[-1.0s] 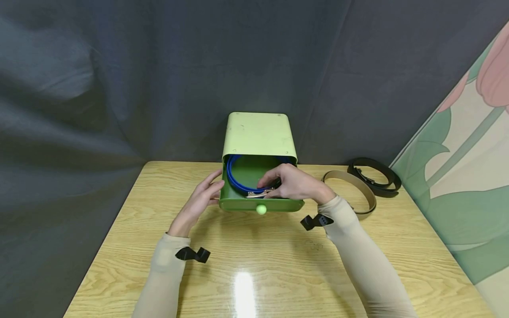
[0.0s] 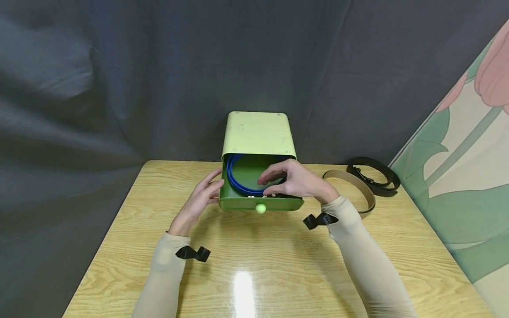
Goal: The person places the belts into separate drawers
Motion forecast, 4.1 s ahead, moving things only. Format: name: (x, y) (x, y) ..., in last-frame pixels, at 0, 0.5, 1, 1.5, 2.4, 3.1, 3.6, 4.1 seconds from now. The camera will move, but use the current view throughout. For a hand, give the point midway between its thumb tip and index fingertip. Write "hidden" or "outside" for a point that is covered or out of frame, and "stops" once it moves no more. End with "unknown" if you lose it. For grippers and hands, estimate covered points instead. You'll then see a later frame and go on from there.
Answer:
right hand: (267, 189) (269, 185) (267, 180) (274, 174) (279, 192) (272, 212) (268, 215) (266, 213)

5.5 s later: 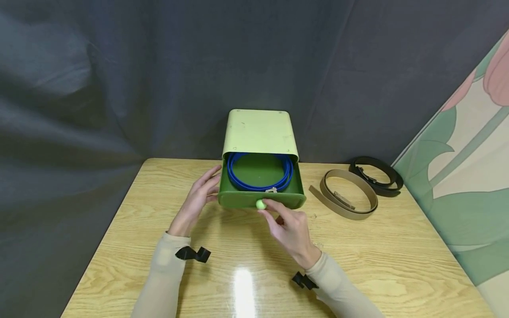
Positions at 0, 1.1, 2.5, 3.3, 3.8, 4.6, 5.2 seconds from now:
green drawer with round knob: (261, 186) (261, 182) (260, 180) stops
right hand: (266, 208) (266, 201) (265, 196) (265, 193) (265, 192) stops

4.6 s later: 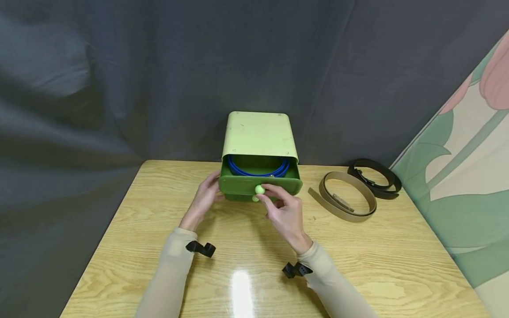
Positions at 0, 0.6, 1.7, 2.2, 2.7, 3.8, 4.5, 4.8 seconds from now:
right hand: (264, 192) (264, 191) (263, 186) (264, 184) (264, 180) (266, 177) stops

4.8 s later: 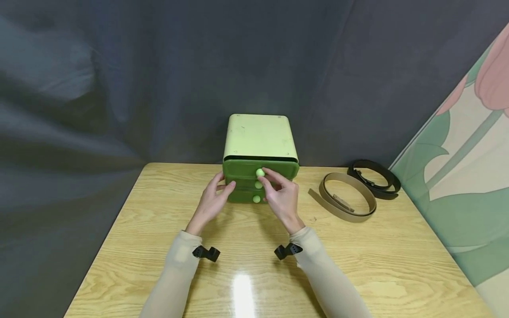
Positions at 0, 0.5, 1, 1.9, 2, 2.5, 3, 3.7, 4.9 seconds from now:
right hand: (266, 173) (266, 171) (265, 170) (265, 167) (265, 167) (265, 167) (266, 169) (269, 175) (266, 184)

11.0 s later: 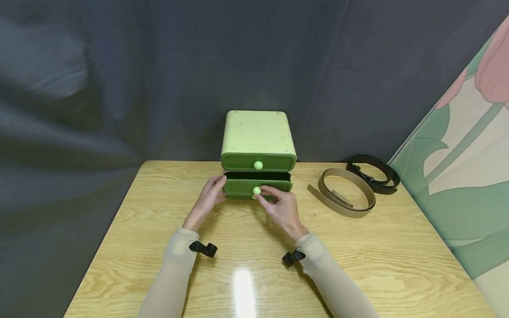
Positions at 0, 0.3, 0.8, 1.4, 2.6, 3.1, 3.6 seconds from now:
right hand: (262, 192) (262, 194) (262, 196) (262, 198) (262, 204) (263, 207) (263, 210)

